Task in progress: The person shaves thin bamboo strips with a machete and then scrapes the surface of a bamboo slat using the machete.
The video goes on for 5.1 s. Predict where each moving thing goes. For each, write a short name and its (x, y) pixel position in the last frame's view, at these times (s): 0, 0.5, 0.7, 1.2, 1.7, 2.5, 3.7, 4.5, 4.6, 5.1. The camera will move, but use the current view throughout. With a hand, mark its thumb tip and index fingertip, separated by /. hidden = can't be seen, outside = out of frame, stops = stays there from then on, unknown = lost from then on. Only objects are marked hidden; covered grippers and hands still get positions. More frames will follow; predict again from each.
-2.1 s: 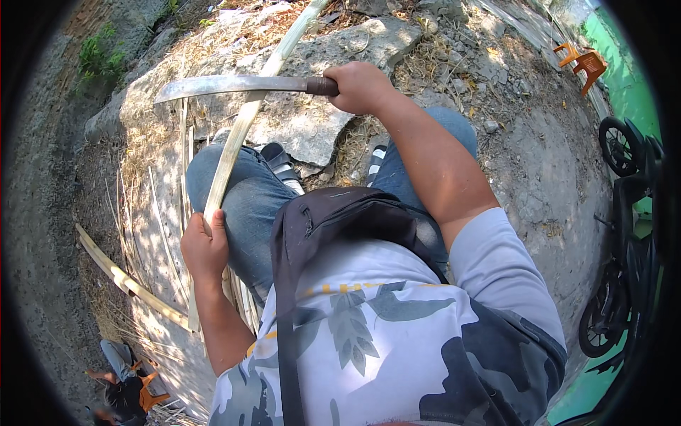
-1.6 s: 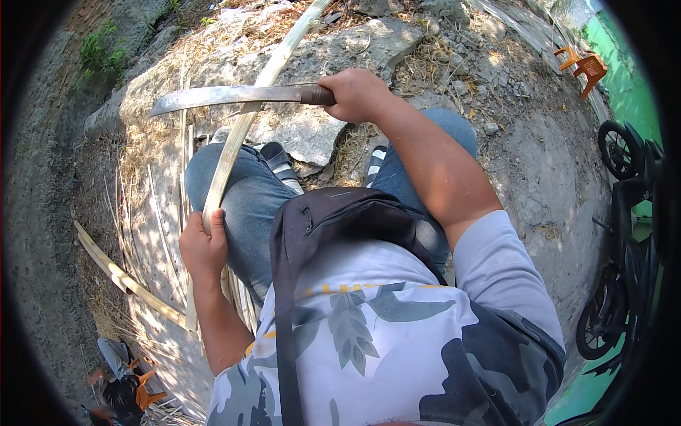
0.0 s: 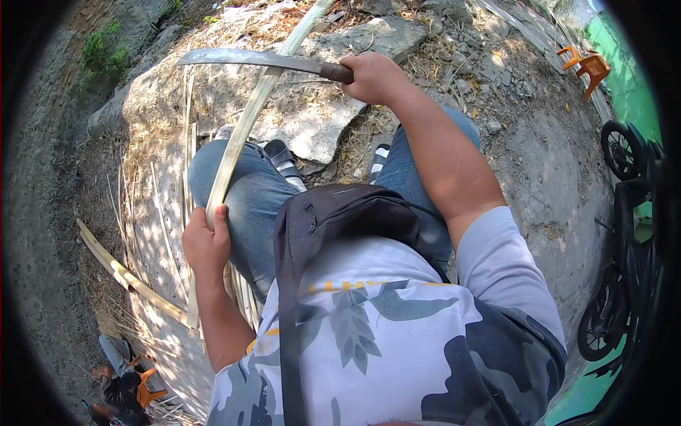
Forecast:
machete with brown handle: (275, 60) (269, 52) (261, 74) (268, 58) (247, 117) (253, 99) (256, 90) (249, 122) (260, 84) (243, 132)
long pale bamboo slat: (234, 146) (232, 150) (232, 147) (231, 151) (231, 153) (231, 152) (231, 151) (227, 158) stops
right hand: (342, 83)/(345, 74) (339, 84)/(339, 76) (336, 93)/(337, 84) (339, 86)/(340, 78) (328, 110)/(323, 102) (329, 103)/(327, 92) (335, 101)/(332, 91) (332, 102)/(328, 93) (340, 91)/(337, 82) (325, 110)/(320, 101)

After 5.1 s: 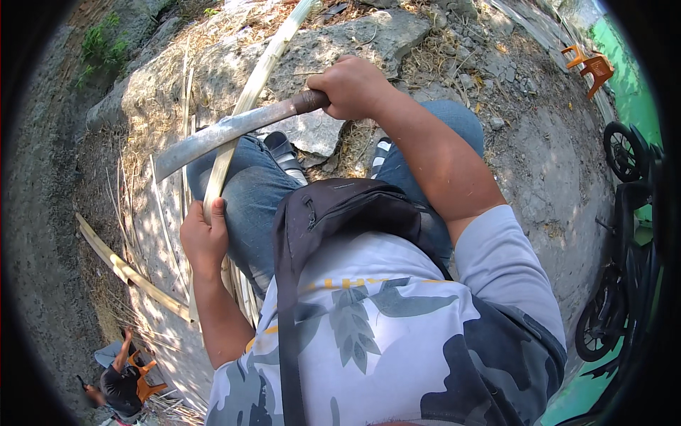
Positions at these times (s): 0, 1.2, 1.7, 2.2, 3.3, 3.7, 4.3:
machete with brown handle: (245, 122) (253, 110) (253, 100) (246, 111) (243, 122) stops
right hand: (330, 102)/(324, 93) (336, 100)/(332, 92) (341, 95)/(336, 87) (330, 107)/(327, 100) (328, 112)/(323, 105) stops

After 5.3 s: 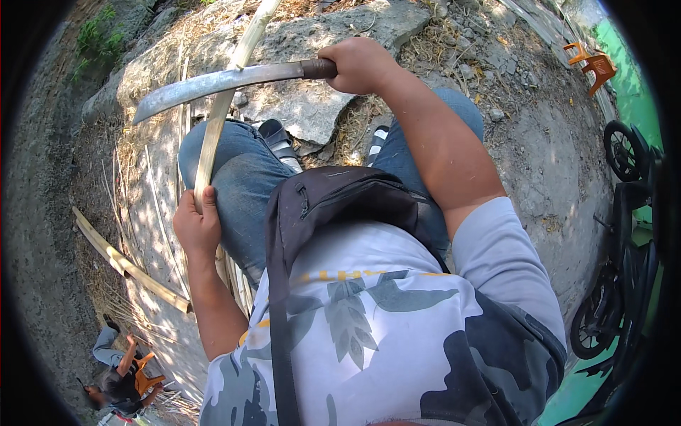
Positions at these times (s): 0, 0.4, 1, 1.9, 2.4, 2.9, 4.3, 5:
machete with brown handle: (239, 77) (234, 116) (242, 76) (240, 94) (239, 95) (239, 91) (244, 76) (250, 54)
right hand: (328, 82)/(324, 73) (319, 100)/(313, 92) (326, 83)/(328, 73) (329, 93)/(323, 86) (324, 98)/(322, 87) (320, 93)/(317, 82) (327, 84)/(327, 76) (332, 78)/(329, 68)

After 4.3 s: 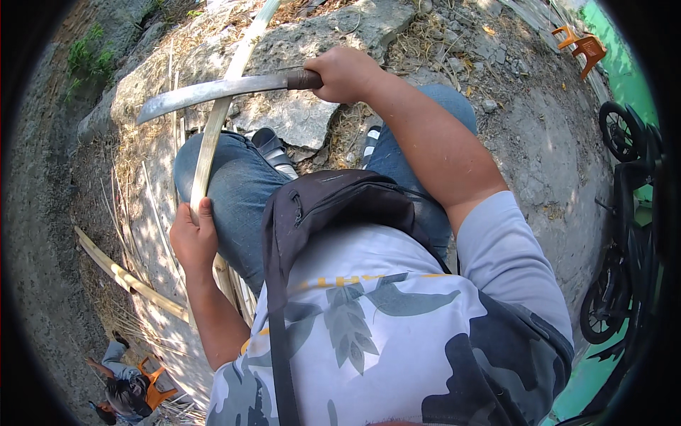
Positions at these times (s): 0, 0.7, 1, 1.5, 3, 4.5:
machete with brown handle: (234, 86) (238, 63) (230, 107) (230, 108) (231, 113) (238, 57)
right hand: (317, 88)/(316, 80) (322, 81)/(318, 72) (312, 97)/(308, 90) (313, 97)/(311, 90) (313, 95)/(307, 88) (326, 71)/(328, 64)

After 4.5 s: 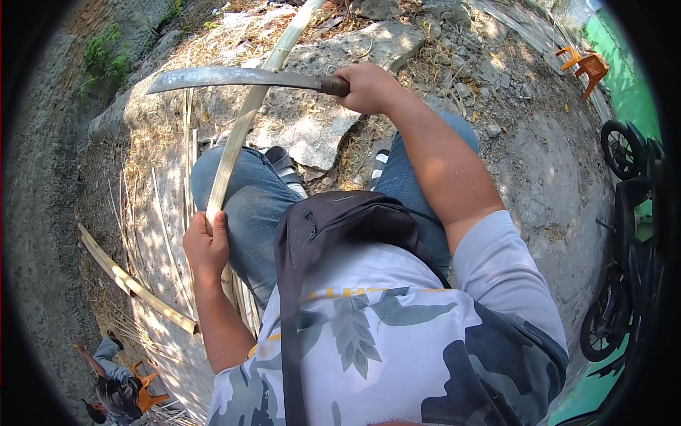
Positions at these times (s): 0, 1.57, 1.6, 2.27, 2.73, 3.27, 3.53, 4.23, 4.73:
machete with brown handle: (255, 77) (246, 137) (243, 148) (257, 83) (245, 156) (244, 104) (268, 67) (265, 91) (269, 94)
long pale bamboo slat: hidden (232, 166) (229, 169) (234, 146) (241, 136) (238, 142) (251, 152) (240, 166) (219, 192)
left hand: (221, 211)/(214, 226) (219, 211)/(212, 225) (219, 212)/(212, 226) (212, 232)/(207, 246) (219, 230)/(211, 244) (222, 235)/(217, 245) (225, 254)/(216, 260) unknown
right hand: (338, 95)/(340, 89) (330, 114)/(328, 108) (325, 120)/(321, 116) (337, 97)/(337, 90) (327, 118)/(325, 114) (331, 112)/(327, 106) (345, 98)/(342, 94) (342, 105)/(340, 97) (340, 103)/(339, 96)

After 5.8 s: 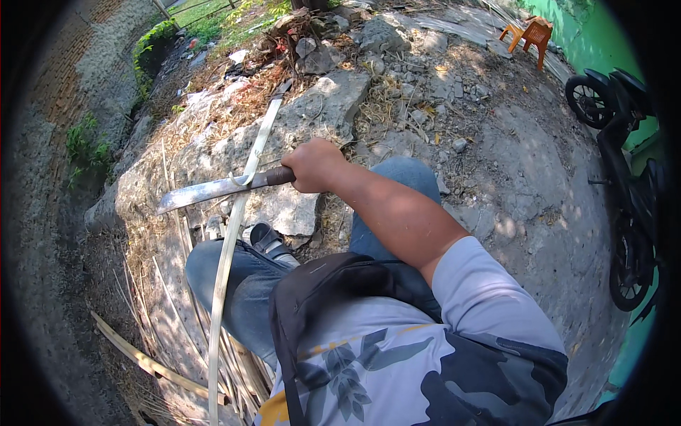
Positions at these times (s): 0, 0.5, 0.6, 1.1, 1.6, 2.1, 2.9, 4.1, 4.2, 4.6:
machete with brown handle: (232, 185) (232, 187) (230, 188) (231, 195) (225, 242) (219, 203) (230, 181) (225, 142) (225, 143) (229, 232)
long pale bamboo slat: (226, 261) (228, 255) (228, 253) (235, 250) (230, 254) (217, 242) (217, 250) (202, 243) (205, 242) (222, 248)
right hand: (301, 181)/(295, 175) (298, 183)/(294, 177) (297, 184)/(292, 178) (299, 185)/(294, 181) (290, 204)/(286, 197) (293, 186)/(290, 178) (303, 166)/(299, 162) (301, 156)/(300, 147) (292, 175)/(292, 165) (292, 200)/(286, 194)

